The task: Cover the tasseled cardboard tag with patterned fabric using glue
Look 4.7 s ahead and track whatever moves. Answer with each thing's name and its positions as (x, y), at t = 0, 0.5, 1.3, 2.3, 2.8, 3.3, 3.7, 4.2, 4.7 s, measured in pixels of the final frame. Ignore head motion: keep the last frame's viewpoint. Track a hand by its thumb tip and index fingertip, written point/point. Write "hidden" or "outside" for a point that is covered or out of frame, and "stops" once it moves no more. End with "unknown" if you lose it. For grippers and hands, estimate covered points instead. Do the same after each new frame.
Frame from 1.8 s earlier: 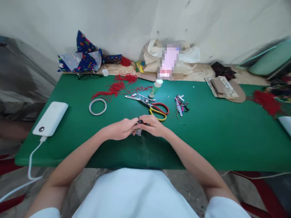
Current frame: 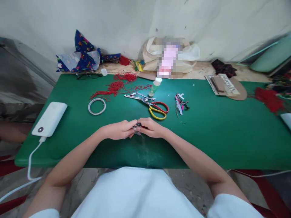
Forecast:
left hand: (138, 129)/(133, 132) (139, 125)/(135, 128) (141, 125)/(139, 129) (136, 127)/(136, 126) stops
right hand: (136, 128)/(138, 132) (138, 124)/(137, 128) (139, 123)/(138, 129) (137, 124)/(140, 125) (136, 124)/(140, 125) (136, 125)/(141, 126) (136, 124)/(139, 126) (137, 123)/(140, 127) (138, 120)/(137, 127)

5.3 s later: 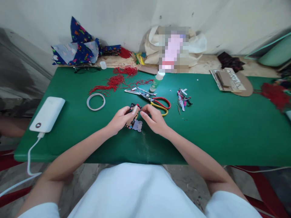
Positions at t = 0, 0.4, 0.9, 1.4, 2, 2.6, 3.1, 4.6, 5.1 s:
fabric-covered cardboard tag with red tassel: (133, 115) (138, 123) (138, 124) (138, 126) (138, 128) (137, 127) (139, 121) (143, 115) (143, 117)
left hand: (137, 110)/(135, 113) (142, 120)/(140, 118) (139, 121)/(135, 118) (140, 122)/(135, 122) (138, 118)/(136, 123) (137, 117)/(135, 123) (135, 111)/(133, 110) (135, 115)/(132, 118) (137, 119)/(134, 121)
right hand: (140, 112)/(142, 115) (140, 115)/(145, 124) (138, 119)/(147, 126) (138, 120)/(145, 127) (137, 122)/(146, 128) (137, 121)/(146, 127) (139, 116)/(145, 125) (139, 119)/(138, 121) (139, 121)/(143, 127)

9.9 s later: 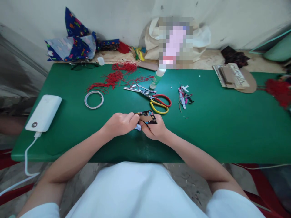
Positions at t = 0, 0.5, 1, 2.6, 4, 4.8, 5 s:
fabric-covered cardboard tag with red tassel: (145, 118) (145, 117) (144, 117) (145, 116) (143, 111) stops
left hand: (137, 119)/(132, 123) (136, 120)/(135, 122) (137, 119)/(136, 122) (136, 116)/(135, 115) (141, 118)/(143, 122) (143, 119)/(136, 121) (142, 122)/(137, 123)
right hand: (140, 122)/(139, 124) (141, 121)/(139, 124) (141, 121)/(139, 124) (142, 119)/(142, 127) (142, 115)/(140, 118) (141, 117)/(143, 121) (141, 118)/(143, 122)

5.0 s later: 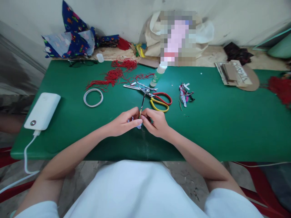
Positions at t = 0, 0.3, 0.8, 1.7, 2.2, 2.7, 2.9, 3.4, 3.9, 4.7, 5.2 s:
left hand: (142, 120)/(137, 121) (142, 121)/(138, 123) (143, 122)/(139, 123) (143, 121)/(139, 123) (143, 122)/(140, 123) (142, 122)/(139, 124) (142, 123)/(138, 124) (143, 123)/(138, 125) (141, 120)/(138, 122) (141, 115)/(141, 118) (139, 115)/(140, 118)

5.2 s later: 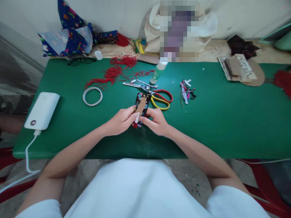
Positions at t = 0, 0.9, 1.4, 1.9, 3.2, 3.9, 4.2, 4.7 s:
left hand: (139, 113)/(140, 116) (137, 115)/(133, 117) stops
right hand: (139, 117)/(138, 119) (140, 114)/(145, 120) (139, 116)/(144, 121) (139, 116)/(143, 120) stops

